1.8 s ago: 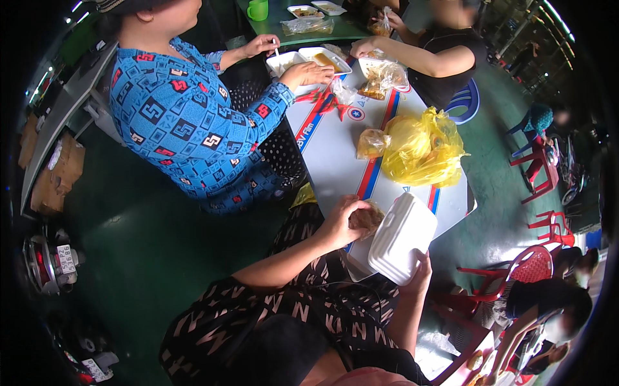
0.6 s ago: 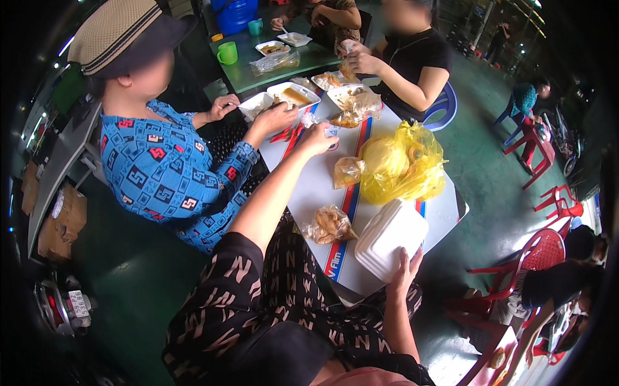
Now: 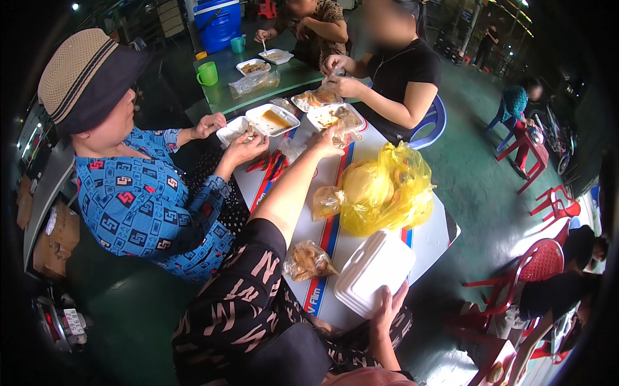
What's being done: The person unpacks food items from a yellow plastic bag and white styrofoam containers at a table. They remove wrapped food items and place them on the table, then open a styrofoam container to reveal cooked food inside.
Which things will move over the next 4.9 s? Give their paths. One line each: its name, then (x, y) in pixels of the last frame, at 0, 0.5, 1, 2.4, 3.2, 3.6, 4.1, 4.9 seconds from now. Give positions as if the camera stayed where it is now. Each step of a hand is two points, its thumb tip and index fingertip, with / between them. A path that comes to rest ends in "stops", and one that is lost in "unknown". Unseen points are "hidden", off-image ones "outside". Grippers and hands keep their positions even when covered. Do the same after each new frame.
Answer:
closed white styrofoam box: (375, 273) (379, 269) (381, 268) (381, 265) (376, 267) (373, 264) (372, 265) (427, 261)
open styrofoam box with rice and sauce: (327, 109) (327, 109) (327, 109) (320, 108) (326, 118) (323, 115) (326, 114) (311, 137)
long clear bag with brown sauce and scraps: (343, 133) (338, 160) (348, 162) (350, 143) stops
piece of cooked meat: hidden (349, 117) (349, 117) hidden hidden hidden hidden (336, 145)
left hand: (340, 153)/(336, 127) (332, 136)/(322, 121) (331, 161)/(331, 152) (321, 130)/(322, 126) (317, 132)/(317, 133) (308, 116)/(312, 119) (306, 119)/(309, 118) (286, 139)/(289, 139)
right hand: (387, 289)/(402, 275) (385, 291)/(402, 278) (386, 291)/(402, 279) (383, 297)/(402, 280) (385, 295)/(403, 280) (385, 294)/(403, 279) (386, 295)/(404, 278) (438, 270)/(448, 266)

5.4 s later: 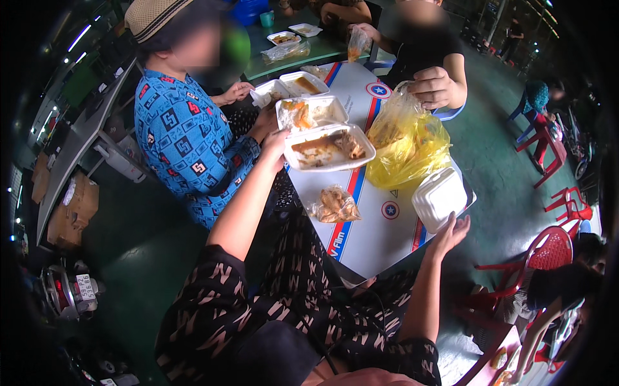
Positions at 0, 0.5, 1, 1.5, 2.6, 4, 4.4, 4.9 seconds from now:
closed white styrofoam box: (440, 199) (441, 218) stops
open styrofoam box with rice and sauce: (321, 131) (345, 195) (369, 228) (380, 235) (380, 212) (377, 214) (377, 212) (377, 218)
long clear bag with brown sauce and scraps: (395, 121) (395, 121) (420, 178) (447, 177) (456, 182) (445, 175) (435, 171) (411, 170)
piece of cooked meat: (350, 146) (378, 215) (395, 255) (405, 262) (403, 231) (400, 232) stops
left hand: (289, 131)/(296, 130) (306, 187)/(315, 185) (332, 217)/(340, 215) (344, 223)/(352, 220) (348, 206)/(351, 206) (341, 195)/(342, 200) (342, 197)/(340, 204) (405, 158)/(402, 149)
right hand: (454, 214)/(468, 218) (408, 192)/(435, 183) (432, 168)/(433, 169) (473, 164)/(473, 165) (481, 169)/(481, 173) (468, 157)/(469, 160) (456, 155)/(455, 156) (423, 158)/(428, 158)

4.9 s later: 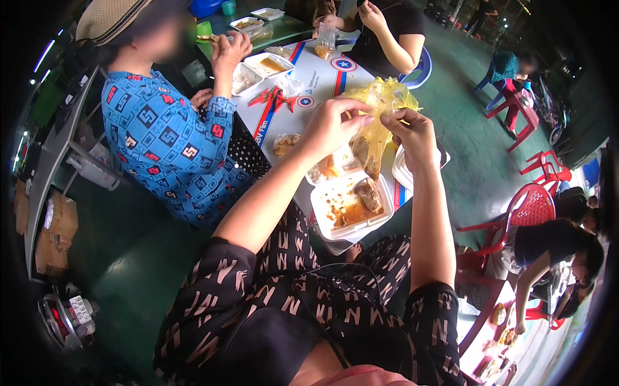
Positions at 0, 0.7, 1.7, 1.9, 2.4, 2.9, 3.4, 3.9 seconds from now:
open styrofoam box with rice and sauce: (344, 183) (344, 183) (345, 181) (347, 179) (347, 172) stops
long clear bag with brown sauce and scraps: (373, 135) (393, 144) (430, 144) (430, 142) (444, 138) (447, 145) (439, 201) (404, 226)
piece of cooked meat: (368, 195) (368, 195) (372, 195) (374, 192) (377, 185) (377, 181) (370, 187) (370, 186)
left hand: (364, 120)/(361, 113) (324, 147)/(324, 141) (324, 215)/(322, 209) (324, 212)/(323, 206) (321, 201)/(322, 200) (320, 196)/(322, 197) (323, 206)/(320, 201) (329, 175)/(326, 168)
right hand: (383, 118)/(388, 119) (409, 110)/(407, 112) (461, 108)/(458, 104) (467, 108)/(464, 103) (479, 106)/(477, 101) (486, 117)/(483, 109) (477, 179)/(477, 174) (430, 203)/(432, 205)

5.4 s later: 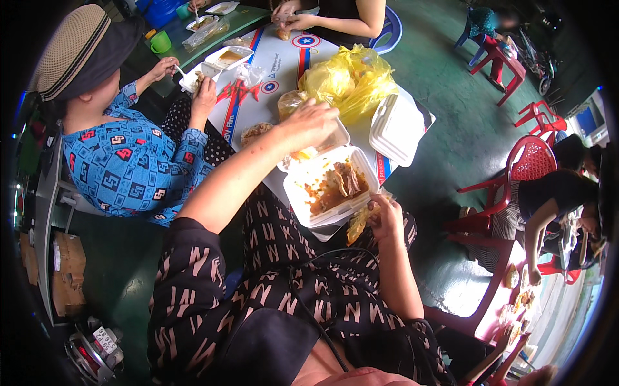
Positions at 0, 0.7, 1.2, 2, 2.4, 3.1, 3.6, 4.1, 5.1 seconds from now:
open styrofoam box with rice and sauce: (324, 164) (322, 162) (322, 165) (321, 170) (320, 168) (327, 161) (329, 159) (329, 156) (318, 147)
long clear bag with brown sauce and scraps: (361, 222) (362, 220) (363, 221) (364, 225) (363, 224) (368, 212) (374, 206) (373, 200) (363, 172)
piece of cooked meat: (346, 179) (345, 182) (346, 180) (316, 145) (317, 141) (319, 139) (320, 139) (319, 137) (311, 133)
left hand: (324, 133)/(330, 130) (335, 182)/(351, 171) (331, 183)/(342, 172) (299, 121)/(301, 114) (292, 124)/(296, 118) (293, 126)/(296, 121) (293, 128)/(297, 123) (294, 125)/(298, 122) (274, 139)/(283, 128)
right hand: (373, 194)/(373, 197) (378, 188)/(375, 190) (380, 189)/(377, 191) (387, 186)/(382, 193) (388, 179)/(376, 188) (396, 164)/(384, 171) (399, 158)/(389, 166) (398, 147)/(384, 161) (384, 122)/(376, 145)

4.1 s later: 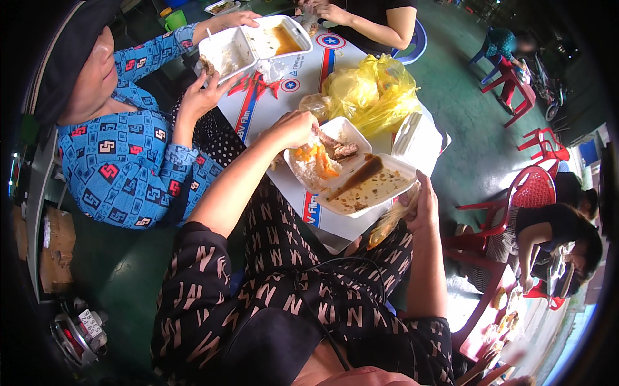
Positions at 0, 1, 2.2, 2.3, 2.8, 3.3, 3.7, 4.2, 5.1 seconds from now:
open styrofoam box with rice and sauce: (349, 170) (349, 164) (351, 161) (355, 162) (343, 149) (351, 172) (349, 174) (345, 181) (345, 181)
long clear bag with brown sauce and scraps: (390, 221) (384, 192) (389, 193) (390, 192) (390, 192) (417, 204) (429, 208) (443, 203) (454, 182)
piece of cooked meat: (340, 149) (339, 145) (339, 142) (343, 144) (329, 135) (339, 145) stops
left hand: (313, 131)/(316, 128) (292, 145)/(302, 134) (298, 165)/(311, 151) (311, 174)/(320, 159) (324, 176)/(318, 173) (314, 199)/(315, 163) (302, 173)/(300, 159) (287, 129)/(280, 125) (294, 57)/(287, 47)
right hand: (421, 170)/(405, 181) (413, 142)/(400, 165) (415, 140)/(403, 163) (415, 142)/(403, 164) (416, 144)/(403, 172) (455, 162)/(434, 179) (480, 169)/(455, 182) (490, 176)/(478, 173) (485, 171)/(487, 164)

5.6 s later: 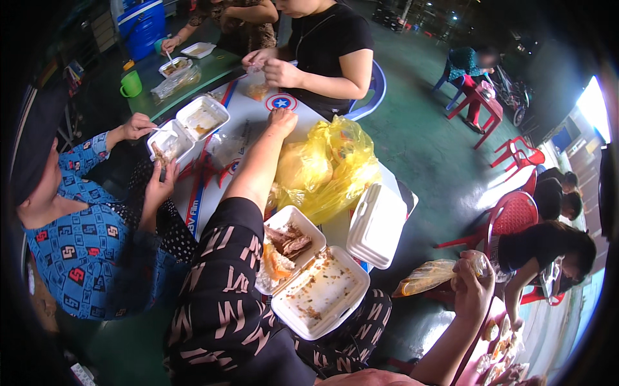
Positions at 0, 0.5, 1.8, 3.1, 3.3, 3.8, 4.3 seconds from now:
long clear bag with brown sauce and scraps: (428, 276) (428, 281) (326, 309) (305, 270) (306, 277) (300, 279) (297, 266)
left hand: (289, 119)/(288, 121) (303, 131)/(300, 129) (336, 246)/(352, 220) (298, 245)/(301, 234) (299, 237)/(300, 232) (271, 257)/(268, 255) (334, 343)/(330, 334)
right hand: (465, 261)/(466, 255) (455, 266)/(461, 253) (355, 330)/(372, 305) (302, 250)/(329, 208) (314, 259)/(364, 210) (325, 262)/(335, 256) (312, 221)/(321, 214)

